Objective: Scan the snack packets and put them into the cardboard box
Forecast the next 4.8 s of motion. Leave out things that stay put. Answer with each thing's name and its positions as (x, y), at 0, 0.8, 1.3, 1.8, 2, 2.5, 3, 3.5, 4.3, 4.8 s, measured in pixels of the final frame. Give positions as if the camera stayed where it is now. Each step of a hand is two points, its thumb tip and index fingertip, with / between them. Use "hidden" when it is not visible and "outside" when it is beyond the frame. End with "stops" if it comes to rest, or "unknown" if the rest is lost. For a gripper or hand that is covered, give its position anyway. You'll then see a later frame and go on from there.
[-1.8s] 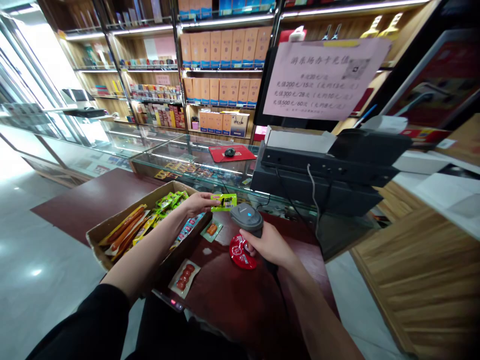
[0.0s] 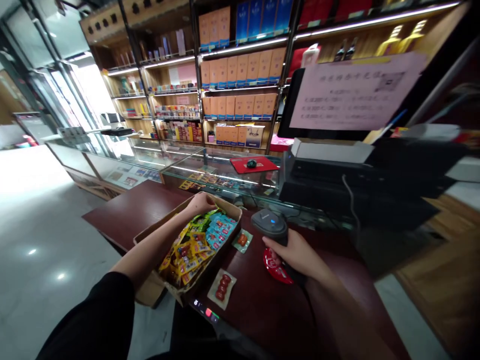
gray handheld barcode scanner: (270, 225) (304, 255) (304, 255) (294, 251) (291, 252) (288, 253) (281, 236) (246, 221) (314, 238) (347, 264)
small green snack packet: (242, 240) (249, 248) (262, 228) (263, 233) (263, 231) (265, 226) (249, 209) hidden hidden hidden
left hand: (217, 208)/(214, 208) (243, 255)/(249, 251) (267, 232)/(265, 225) (269, 233)/(267, 228) (269, 235)/(266, 227) (265, 230)/(259, 223) (247, 211)/(243, 208) (198, 203)/(196, 199) (271, 228)/(273, 224) (288, 244)/(286, 237)
right hand: (263, 238)/(267, 242) (295, 268)/(294, 262) (294, 266)/(294, 265) (285, 263)/(287, 260) (282, 263)/(284, 259) (281, 264)/(282, 260) (273, 247)/(278, 254) (240, 232)/(245, 235) (303, 249)/(307, 254) (334, 273)/(336, 280)

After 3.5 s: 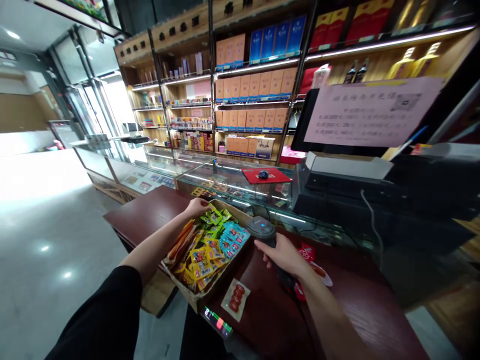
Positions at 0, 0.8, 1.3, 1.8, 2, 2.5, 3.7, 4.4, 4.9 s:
gray handheld barcode scanner: (263, 231) (335, 253) (371, 283) (363, 282) (352, 277) (330, 262) (252, 243) (279, 249) (376, 295)
red curved sausage packet: (306, 253) (306, 253) (306, 253) (309, 252) (307, 245) (294, 235) (185, 233) (181, 242) (181, 242)
left hand: (213, 210)/(211, 206) (287, 240)/(288, 236) (303, 259)/(301, 251) (305, 253)/(295, 245) (299, 241)/(290, 235) (287, 235)/(278, 228) (185, 239)/(175, 235) (241, 239)/(237, 233) (320, 277)/(319, 268)
right hand: (256, 241)/(261, 245) (323, 263)/(327, 270) (357, 293)/(360, 301) (350, 292)/(353, 298) (340, 285)/(341, 288) (319, 272)/(324, 281) (246, 257)/(251, 259) (272, 262)/(276, 265) (362, 305)/(362, 306)

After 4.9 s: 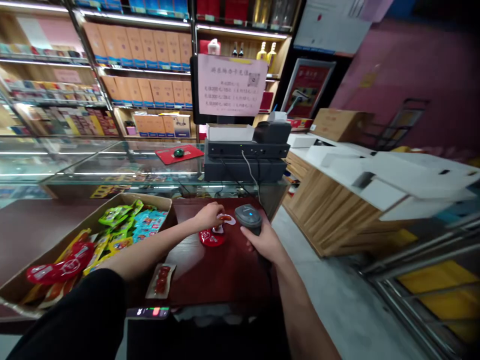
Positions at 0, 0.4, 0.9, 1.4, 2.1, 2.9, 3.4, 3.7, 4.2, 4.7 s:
gray handheld barcode scanner: (248, 217) (250, 221) (246, 221) (242, 219) (242, 221) (183, 213) (146, 222) (148, 220) (194, 211) (231, 224)
red curved sausage packet: (226, 220) (226, 217) (215, 205) (217, 206) (218, 207) (119, 222) (74, 247) (78, 256) stops
left hand: (224, 222)/(224, 216) (222, 235)/(225, 222) (213, 209)/(214, 205) (213, 209)/(209, 204) (214, 211)/(210, 205) (105, 228)/(102, 221) (56, 255)/(52, 250) (51, 245)/(49, 235) (168, 222)/(168, 215) (204, 230)/(203, 224)
right hand: (242, 227)/(244, 227) (244, 231)/(247, 234) (240, 231)/(243, 233) (236, 230)/(239, 232) (235, 232)/(238, 233) (177, 226)/(185, 227) (140, 237)/(150, 235) (142, 237)/(152, 234) (189, 225)/(195, 225) (225, 235)/(229, 237)

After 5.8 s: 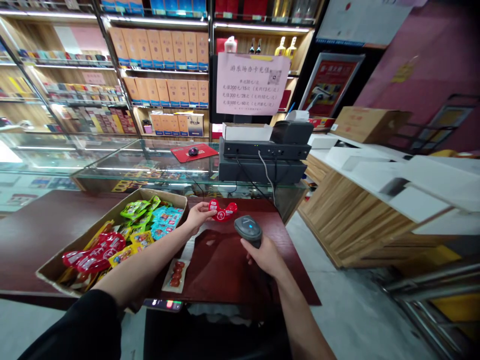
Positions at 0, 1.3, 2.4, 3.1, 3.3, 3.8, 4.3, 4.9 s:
gray handheld barcode scanner: (248, 229) (233, 221) (177, 219) (249, 222) (249, 224) (248, 230) (245, 232) (243, 233)
red curved sausage packet: (222, 212) (200, 200) (99, 253) hidden hidden hidden hidden hidden
yellow snack packet with clear back: (176, 275) (176, 275) (176, 275) (176, 275) (176, 275) (211, 231) (218, 220) (216, 219)
left hand: (219, 211)/(212, 207) (195, 199)/(189, 196) (120, 225)/(118, 219) (196, 270)/(191, 257) (186, 288)/(190, 265) (213, 233)/(213, 231) (218, 221)/(209, 217) (217, 221)/(210, 217)
right hand: (243, 239)/(246, 242) (227, 234)/(231, 235) (172, 235)/(179, 233) (243, 235)/(248, 237) (243, 236)/(246, 238) (243, 242)/(247, 245) (240, 244)/(242, 245) (238, 245)/(240, 245)

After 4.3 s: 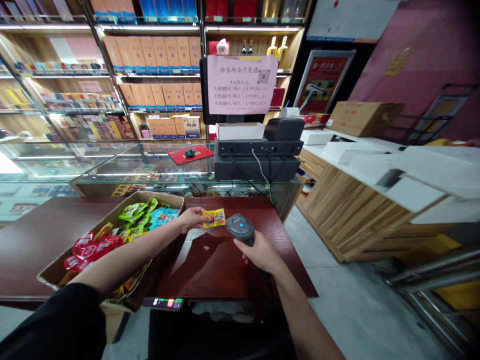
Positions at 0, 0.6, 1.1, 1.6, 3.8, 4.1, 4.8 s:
gray handheld barcode scanner: (240, 228) (238, 229) (233, 230) (202, 237) (161, 284) (167, 250) (175, 198)
shallow cardboard box: (116, 247) (116, 247) (116, 247) (116, 247) (241, 262) (237, 267) (230, 206)
yellow snack packet with clear back: (214, 218) (213, 218) (202, 211) (134, 231) (237, 243) (237, 243) hidden
left hand: (214, 219)/(206, 216) (213, 219)/(207, 215) (201, 214)/(195, 211) (146, 233)/(141, 225) (179, 302)/(173, 298) unknown
right hand: (236, 240)/(238, 241) (234, 241)/(236, 241) (228, 243)/(231, 242) (196, 254)/(201, 251) (294, 289)/(304, 253) (300, 302)/(300, 281) (262, 190)/(260, 193)

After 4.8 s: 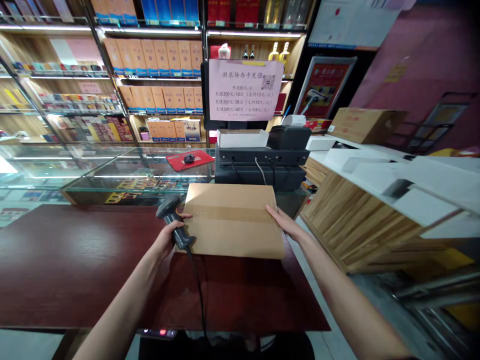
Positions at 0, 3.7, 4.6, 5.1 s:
gray handheld barcode scanner: (170, 211) (176, 280) (221, 269) (187, 238)
shallow cardboard box: (231, 220) (129, 245) stops
left hand: (185, 222)/(190, 215) (201, 313)/(196, 310) (243, 306)/(245, 275) (213, 254)/(213, 234)

